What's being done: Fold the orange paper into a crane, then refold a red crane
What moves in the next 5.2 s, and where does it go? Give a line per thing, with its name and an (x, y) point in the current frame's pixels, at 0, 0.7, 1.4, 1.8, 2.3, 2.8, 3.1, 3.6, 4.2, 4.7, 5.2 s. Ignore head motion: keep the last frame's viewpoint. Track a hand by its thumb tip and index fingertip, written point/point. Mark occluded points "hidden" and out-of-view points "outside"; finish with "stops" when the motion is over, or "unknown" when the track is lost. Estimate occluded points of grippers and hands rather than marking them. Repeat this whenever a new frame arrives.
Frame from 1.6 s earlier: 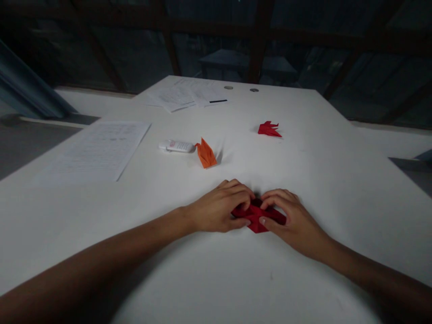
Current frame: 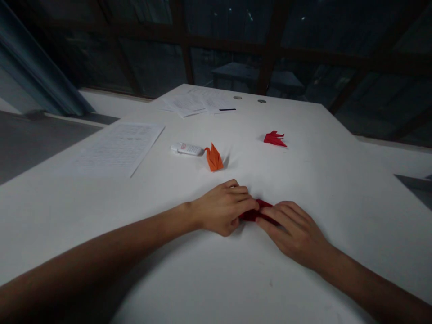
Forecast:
red origami paper: (257, 211) (259, 210) (260, 214) (259, 215) (260, 214) (260, 213) (259, 216) (268, 195) (265, 198) (266, 200) (262, 202)
left hand: (240, 218)/(255, 214) (256, 216)/(250, 217) (256, 222)/(259, 210) (257, 221)/(257, 215) (257, 222)/(257, 217) (258, 218)/(258, 216) (257, 215)/(263, 212) (260, 203)/(248, 182) (267, 207)/(253, 210) (271, 214)/(262, 212) (262, 199)/(253, 186)
right hand: (269, 225)/(257, 223) (268, 217)/(262, 221) (267, 217)/(261, 213) (264, 219)/(262, 216) (263, 219)/(262, 218) (264, 219)/(263, 218) (268, 217)/(263, 217) (276, 200)/(272, 201) (268, 207)/(275, 209) (267, 209)/(272, 207) (269, 204)/(273, 204)

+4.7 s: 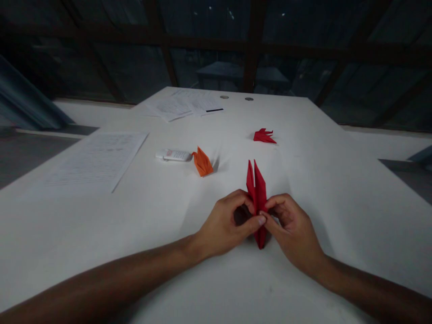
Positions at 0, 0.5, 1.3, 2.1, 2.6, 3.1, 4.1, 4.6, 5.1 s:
red origami paper: (259, 202) (254, 206) (255, 202) (255, 207) (255, 209) (255, 211) (251, 225) (252, 236) (248, 223)
left hand: (264, 218)/(255, 216) (253, 203)/(243, 189) (247, 211)/(260, 200) (254, 211)/(258, 208) (255, 214)/(256, 207) (253, 209)/(251, 210) (258, 208)/(249, 212) (257, 202)/(246, 216) (250, 192)/(246, 178)
right hand: (261, 212)/(265, 209) (262, 207)/(266, 206) (266, 206)/(260, 195) (263, 212)/(261, 205) (266, 209)/(263, 210) (262, 213)/(259, 209) (261, 211)/(263, 224) (260, 207)/(269, 224) (256, 222)/(255, 196)

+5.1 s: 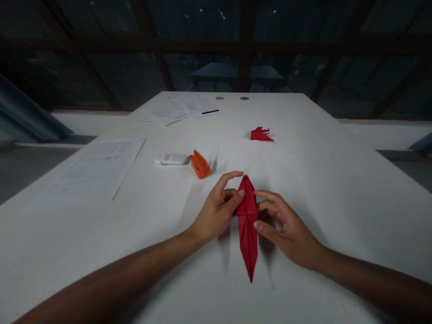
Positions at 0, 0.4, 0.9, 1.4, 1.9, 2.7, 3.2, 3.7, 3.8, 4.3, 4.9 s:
red origami paper: (248, 223) (259, 209) (255, 203) (258, 190) (255, 197) (260, 205) (252, 189) (259, 189) (261, 190) (260, 186) (256, 192)
left hand: (249, 192)/(244, 178) (258, 218)/(257, 190) (247, 215)/(257, 208) (253, 208)/(243, 181) (245, 208)/(251, 186) (248, 211)/(251, 211) (244, 199)/(241, 196) (248, 203)/(248, 203) (250, 204)/(248, 202) (255, 204)/(248, 206) (258, 214)/(253, 210)
right hand: (256, 221)/(254, 195) (262, 214)/(259, 204) (263, 215)/(260, 211) (264, 207)/(267, 197) (273, 196)/(270, 186) (274, 205)/(267, 201) (267, 198)/(265, 195) (263, 200)/(260, 201) (264, 200)/(260, 201) (269, 194)/(259, 200) (261, 207)/(253, 202)

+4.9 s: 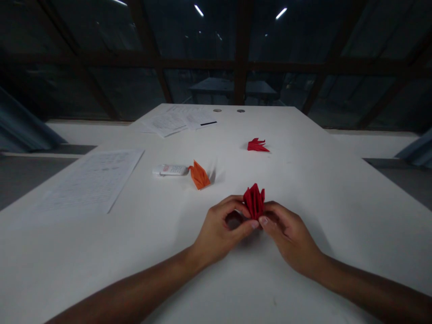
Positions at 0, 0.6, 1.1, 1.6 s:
red origami paper: (254, 202) (257, 198) (254, 196) (260, 246)
left hand: (257, 224)/(252, 221) (255, 222)/(253, 220) (250, 217)/(250, 216) (250, 234)/(259, 226)
right hand: (260, 217)/(252, 212) (264, 212)/(265, 201) (260, 218)/(259, 211) (269, 232)/(261, 229)

